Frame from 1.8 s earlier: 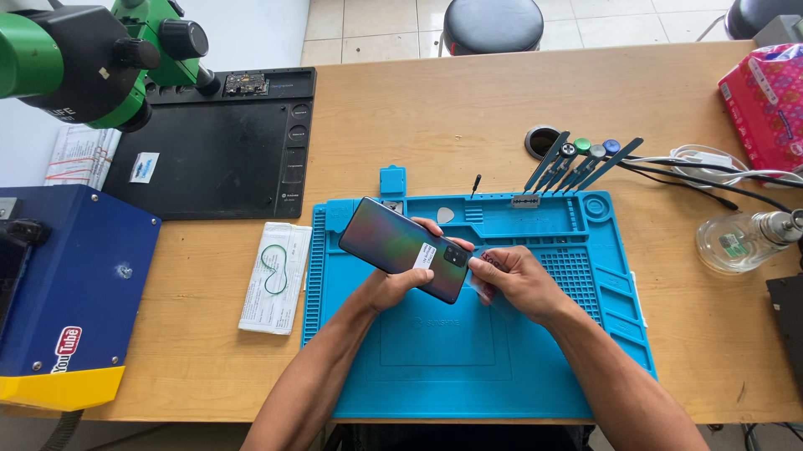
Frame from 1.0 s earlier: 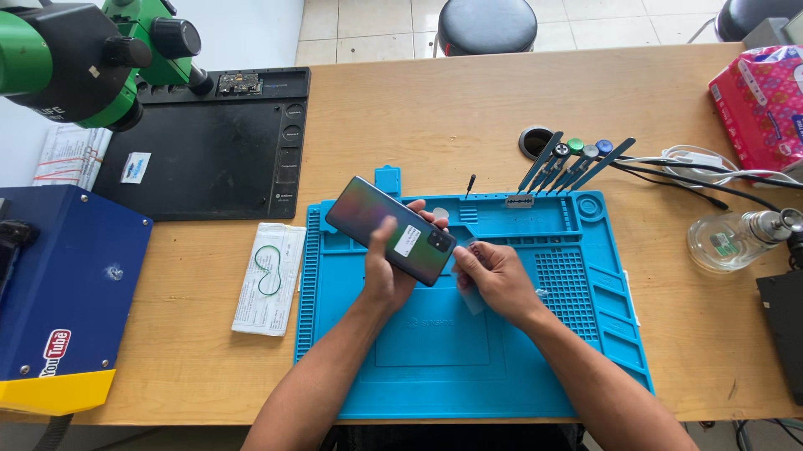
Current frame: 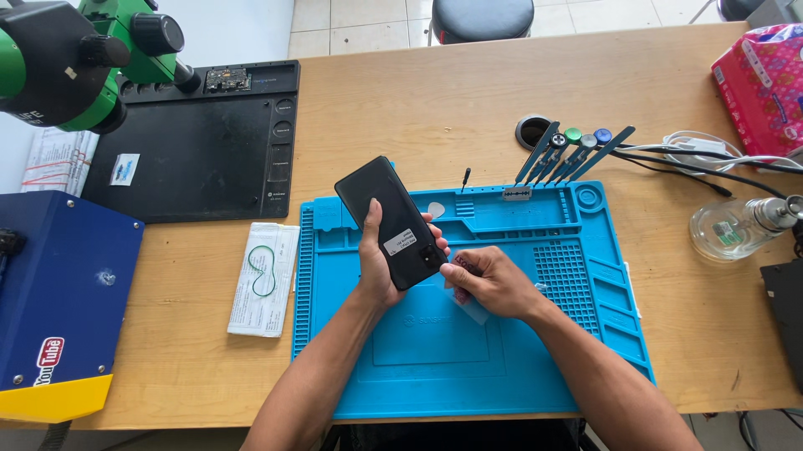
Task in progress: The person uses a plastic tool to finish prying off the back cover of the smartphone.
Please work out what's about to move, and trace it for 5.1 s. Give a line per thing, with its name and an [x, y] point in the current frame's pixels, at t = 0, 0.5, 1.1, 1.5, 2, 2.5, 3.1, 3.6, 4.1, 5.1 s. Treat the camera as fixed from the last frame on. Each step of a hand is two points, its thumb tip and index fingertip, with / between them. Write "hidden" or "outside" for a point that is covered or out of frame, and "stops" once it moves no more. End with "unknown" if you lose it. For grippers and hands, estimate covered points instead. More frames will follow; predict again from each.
black smartphone with white sticker: [391, 223] [392, 224] [387, 228] [387, 229] [388, 231] [388, 231] [389, 233] [389, 234] [389, 236] [394, 243]
clear plastic pry card: [469, 296] [468, 290] [470, 286] [469, 286] [466, 280] [467, 276] [469, 276] [470, 275] [473, 287] [480, 301]
left hand: [373, 203]/[432, 212] [346, 207]/[409, 195] [369, 211]/[408, 199] [373, 210]/[413, 202] [375, 212]/[415, 204] [377, 213]/[417, 206] [380, 213]/[418, 207] [381, 215]/[419, 209] [372, 213]/[415, 211] [366, 221]/[416, 211]
right hand: [440, 266]/[454, 294] [444, 265]/[447, 286] [446, 256]/[450, 282] [449, 253]/[455, 282] [455, 248]/[450, 279] [459, 245]/[450, 277] [462, 243]/[453, 275] [462, 242]/[454, 274] [447, 260]/[454, 285] [457, 277]/[457, 300]

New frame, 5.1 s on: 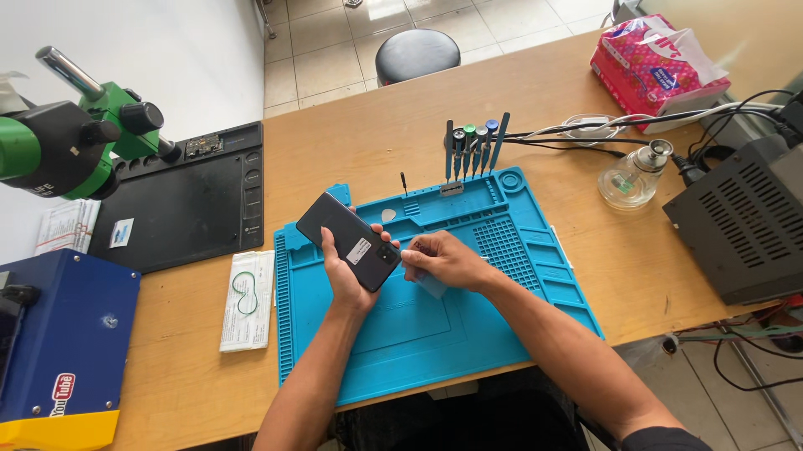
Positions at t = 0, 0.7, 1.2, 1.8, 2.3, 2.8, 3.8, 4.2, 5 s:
black smartphone with white sticker: [349, 242] [349, 237] [359, 240] [360, 240] [362, 242] [369, 252] [347, 247] [353, 245] [363, 249]
left hand: [322, 227]/[363, 213] [330, 221]/[365, 207] [344, 221]/[379, 216] [348, 221]/[381, 219] [346, 221]/[386, 223] [348, 234]/[391, 232] [307, 234]/[369, 223] [315, 230]/[375, 223] [332, 237]/[384, 230]
right hand: [400, 255]/[404, 275] [398, 249]/[403, 272] [395, 260]/[409, 281] [395, 262]/[402, 277] [395, 264]/[403, 267] [408, 267]/[417, 276] [527, 179]/[519, 192] [434, 252]/[436, 244] [547, 434]/[538, 427]

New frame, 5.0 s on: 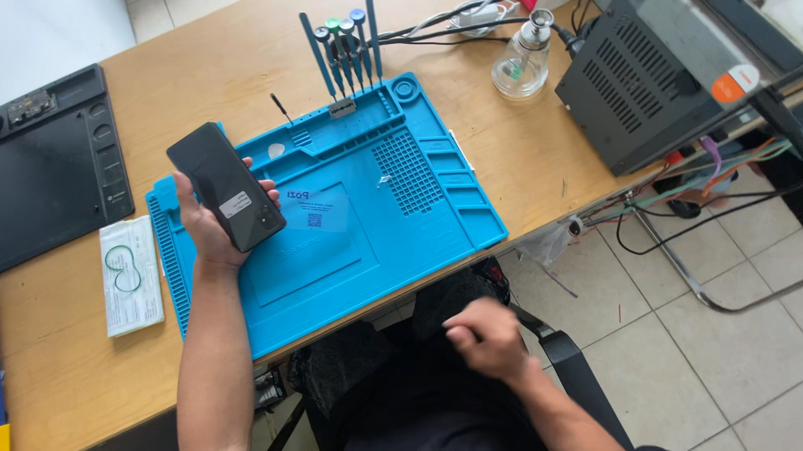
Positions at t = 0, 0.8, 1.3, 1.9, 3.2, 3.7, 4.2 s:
black smartphone with white sticker: [226, 187] [223, 182] [227, 179] [217, 175] [205, 175] [215, 175] [220, 175]
clear plastic pry card: [315, 209] [315, 209] [321, 200] [326, 193] [311, 193] stops
left hand: [174, 177]/[250, 161] [164, 171]/[247, 154] [172, 168]/[251, 150] [172, 164]/[238, 144] [185, 163]/[214, 144] [198, 161]/[225, 144] [209, 162]/[233, 150]
right hand: [452, 331]/[446, 327] [295, 215]/[297, 181] [311, 217]/[302, 180] [279, 191]/[282, 195] [259, 174]/[265, 188] stops

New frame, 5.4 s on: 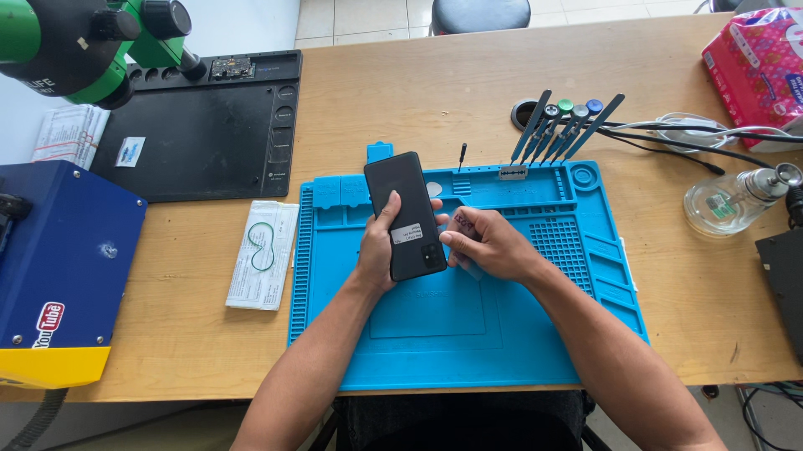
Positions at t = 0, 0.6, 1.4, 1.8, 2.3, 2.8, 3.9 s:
black smartphone with white sticker: [405, 215] [378, 208] [386, 209] [392, 211] [411, 217] [421, 230] [423, 237]
clear plastic pry card: [467, 248] [458, 254] [471, 225] [482, 219] [490, 218] [499, 235] [499, 246]
left hand: [392, 189]/[427, 193] [363, 190]/[393, 184] [402, 220]/[397, 194] [412, 233]/[302, 167] [384, 214]/[360, 182] [415, 264]/[389, 197] [413, 266]/[399, 205]
right hand: [441, 234]/[446, 245] [434, 241]/[437, 252] [453, 219]/[455, 218] [461, 223]/[462, 218] [470, 221]/[470, 218] [479, 228]/[474, 234] [477, 235]/[476, 245]

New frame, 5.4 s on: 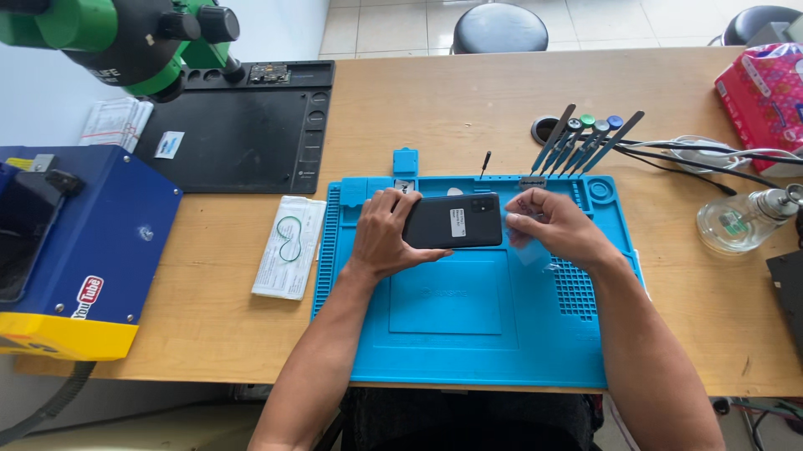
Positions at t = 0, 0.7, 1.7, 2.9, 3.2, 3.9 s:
clear plastic pry card: [527, 238] [515, 230] [506, 215] [507, 212] [498, 217] [514, 215]
right hand: [513, 218]/[505, 217] [503, 212]/[496, 209] [505, 192]/[501, 200] [506, 187]/[502, 195] [501, 193]/[496, 200] [517, 191]/[511, 195]

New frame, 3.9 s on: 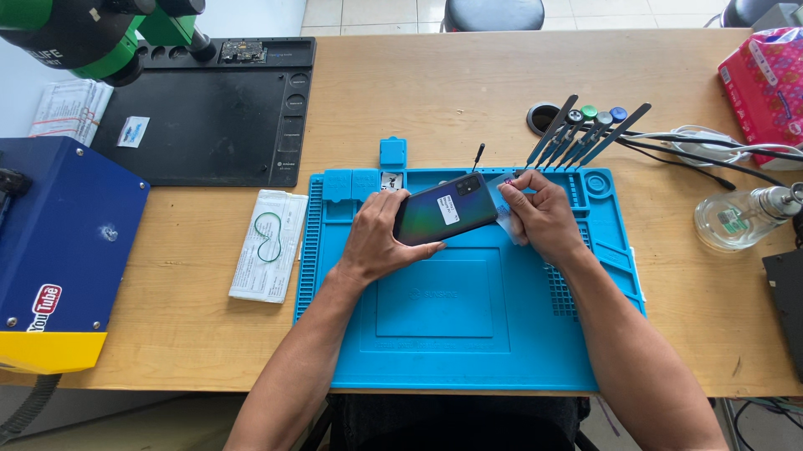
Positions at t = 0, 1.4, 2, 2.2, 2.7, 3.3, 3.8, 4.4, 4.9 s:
black smartphone with white sticker: [443, 209] [438, 218] [439, 227] [440, 229] [442, 226] [441, 223] [440, 224] stops
left hand: [442, 247]/[413, 198] [437, 254]/[413, 202] [435, 263]/[417, 208] stops
right hand: [512, 188]/[505, 192] [506, 192]/[498, 201] [503, 195]/[494, 209] [503, 197]/[498, 208] [501, 200]/[497, 209] [493, 200]/[494, 208] [491, 205]/[492, 210] [490, 204]/[490, 216] [500, 210]/[495, 214]

